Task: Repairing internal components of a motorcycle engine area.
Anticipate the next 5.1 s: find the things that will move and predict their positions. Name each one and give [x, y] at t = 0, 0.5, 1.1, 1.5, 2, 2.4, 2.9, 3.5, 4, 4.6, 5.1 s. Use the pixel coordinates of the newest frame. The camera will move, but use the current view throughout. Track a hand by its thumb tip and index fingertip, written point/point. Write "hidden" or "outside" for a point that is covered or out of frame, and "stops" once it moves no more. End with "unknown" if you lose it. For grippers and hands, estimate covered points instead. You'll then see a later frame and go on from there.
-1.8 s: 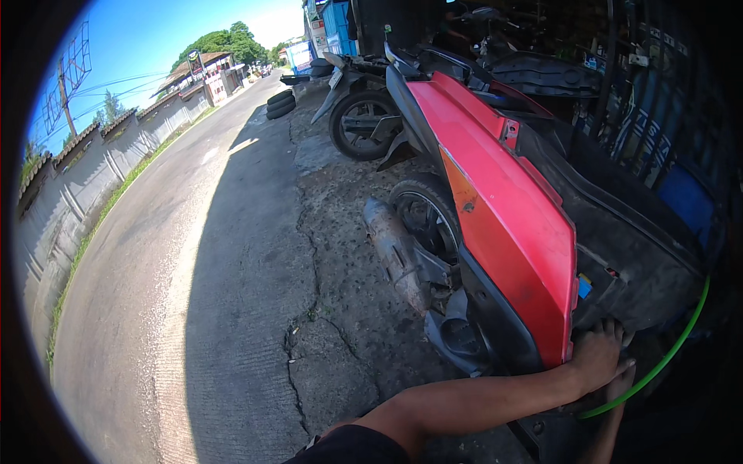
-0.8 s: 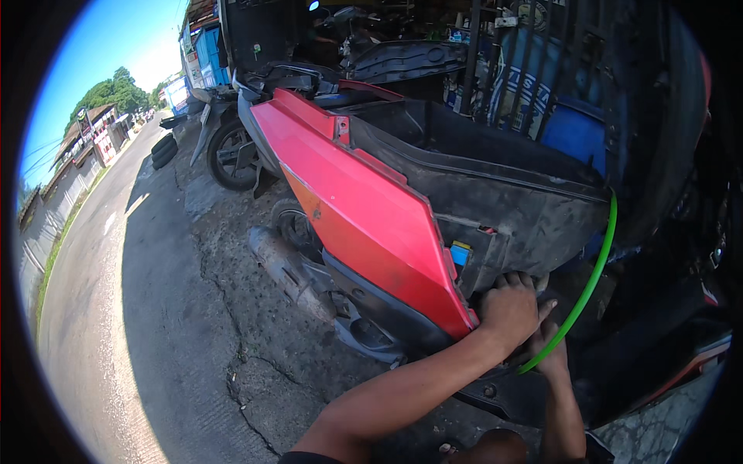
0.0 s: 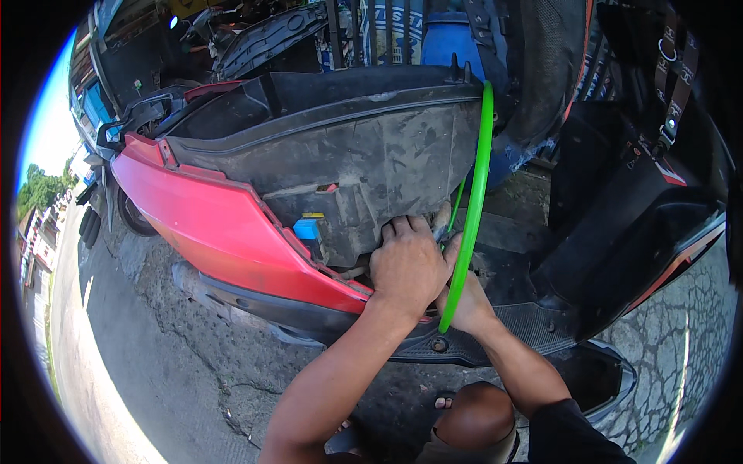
right hand: [436, 275]/[437, 273] [448, 231]/[453, 220] [449, 219]/[456, 218] [442, 243]/[450, 248] [430, 274]/[435, 285] [437, 220]/[447, 217] [452, 241]/[460, 244] [432, 273]/[441, 271] [441, 235]/[452, 237] [434, 280]/[431, 280] [450, 220]/[457, 222]

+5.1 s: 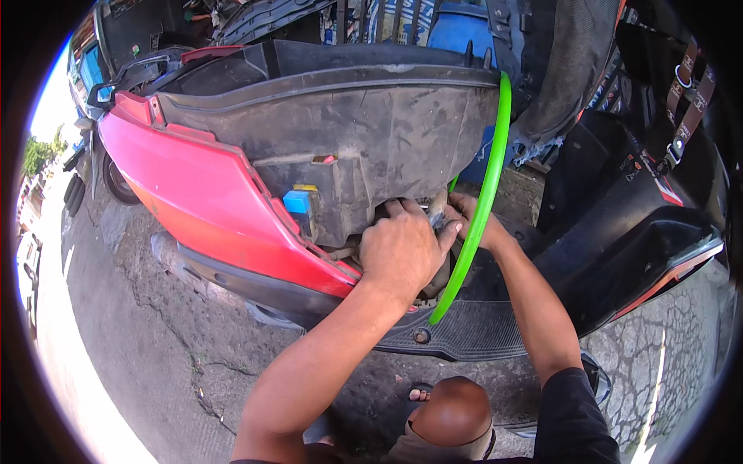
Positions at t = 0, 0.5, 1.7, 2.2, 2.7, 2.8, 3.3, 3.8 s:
left hand: [449, 229]/[403, 213] [456, 223]/[404, 215] [460, 226]/[410, 213] [460, 223]/[412, 213] [460, 217]/[406, 204] [461, 216]/[407, 203] [463, 217]/[407, 202] [445, 230]/[407, 210]
right hand: [441, 208]/[447, 210] [430, 264]/[430, 256] [453, 237]/[452, 241] [449, 225]/[445, 214] [453, 229]/[455, 234] [451, 231]/[453, 234] [449, 238]/[453, 239] [442, 227]/[445, 231]

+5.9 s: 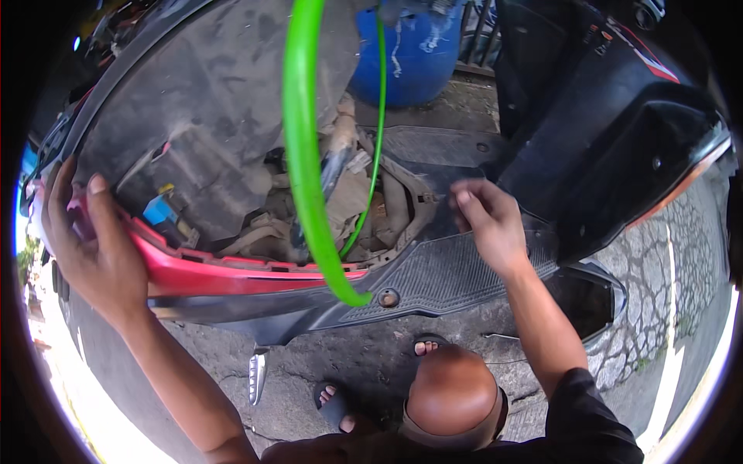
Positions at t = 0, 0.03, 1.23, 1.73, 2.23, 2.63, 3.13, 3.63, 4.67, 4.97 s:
left hand: [68, 200]/[58, 179] [76, 186]/[60, 167] [76, 191]/[66, 178] [83, 220]/[69, 201] [89, 246]/[76, 230] [93, 256]/[78, 237] [101, 231]/[84, 211] [106, 234]/[88, 213] [118, 194]/[84, 156] [89, 193]/[53, 186]
right hand: [459, 210]/[454, 211] [442, 182]/[439, 185] [309, 133]/[304, 124] [306, 122]/[291, 106] [301, 110]/[301, 100] [289, 117]/[292, 109] [319, 69]/[296, 69] [300, 93]/[285, 88] [338, 146]/[333, 135] [357, 183]/[356, 148]

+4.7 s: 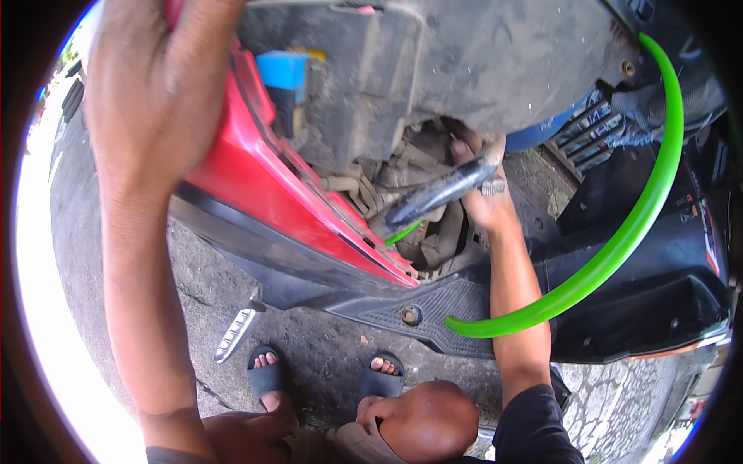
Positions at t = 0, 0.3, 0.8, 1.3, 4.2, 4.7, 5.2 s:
left hand: [326, 4]/outside outside unknown
right hand: [455, 154]/[454, 141] [471, 203]/[481, 171] [454, 160]/[452, 144] [427, 163]/[458, 135] [416, 105]/[410, 87] [418, 106]/[411, 95] [412, 106]/[412, 89]

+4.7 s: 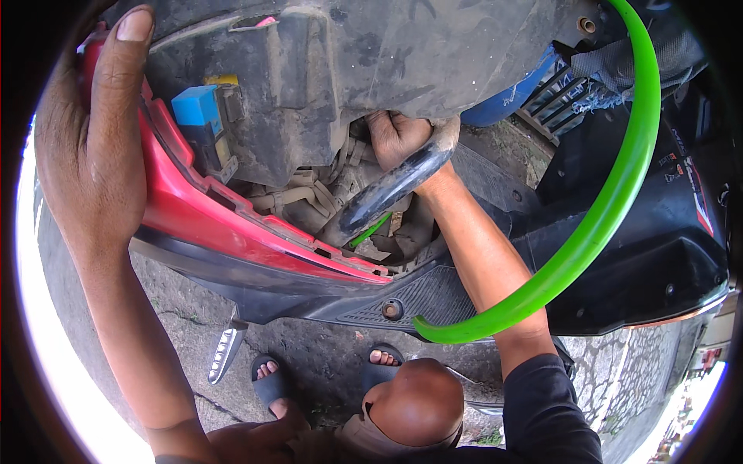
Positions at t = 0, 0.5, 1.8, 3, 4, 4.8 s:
right hand: [369, 97]/[362, 87] [364, 99]/[363, 80] [347, 110]/[341, 98] [357, 107]/[355, 90] [356, 111]/[354, 99] [381, 231]/[401, 204]

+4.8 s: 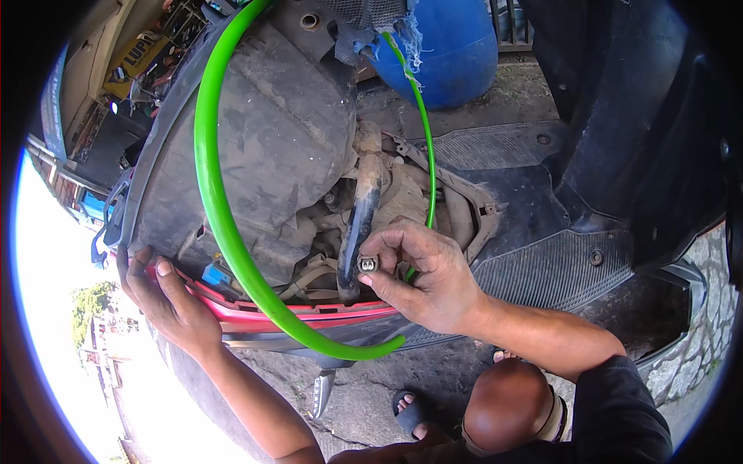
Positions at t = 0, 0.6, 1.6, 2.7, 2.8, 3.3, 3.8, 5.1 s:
small grey electrical connector: [368, 264] [372, 265] [390, 198] hidden hidden hidden hidden hidden
right hand: [370, 276]/[369, 252] [375, 275]/[376, 252] [417, 247]/[421, 202] [353, 211]/[347, 199] [350, 211]/[345, 203] [377, 206]/[366, 185] [345, 199]/[356, 176] [361, 214]/[348, 162]

